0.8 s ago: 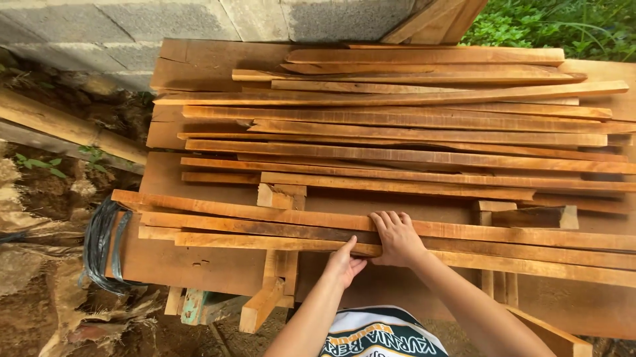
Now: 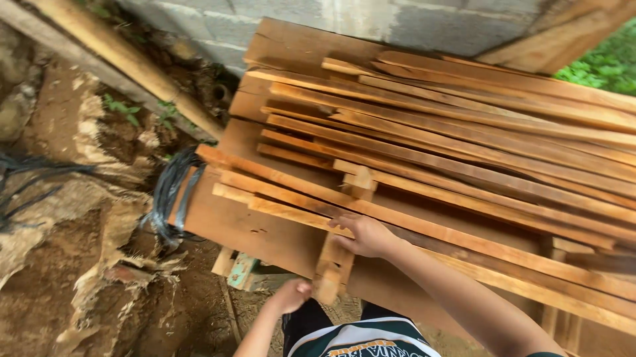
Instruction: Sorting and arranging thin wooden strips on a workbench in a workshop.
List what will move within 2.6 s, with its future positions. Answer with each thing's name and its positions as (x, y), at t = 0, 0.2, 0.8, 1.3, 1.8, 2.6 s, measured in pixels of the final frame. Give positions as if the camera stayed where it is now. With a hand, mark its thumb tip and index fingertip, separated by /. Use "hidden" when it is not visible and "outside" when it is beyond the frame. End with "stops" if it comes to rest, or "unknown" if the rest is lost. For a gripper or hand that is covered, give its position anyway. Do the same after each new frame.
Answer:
black plastic tie string: hidden hidden hidden (161, 178) (210, 141) (344, 220)
left hand: (309, 293)/(311, 293) (247, 253)/(248, 251) (149, 196)/(148, 193) (145, 188)/(146, 189) (144, 189)/(145, 189) (297, 221)/(306, 213)
right hand: (335, 238)/(332, 225) (270, 218)/(269, 208) (169, 194)/(170, 191) (156, 175)/(163, 179) (206, 139)/(209, 136) (291, 164)/(313, 173)

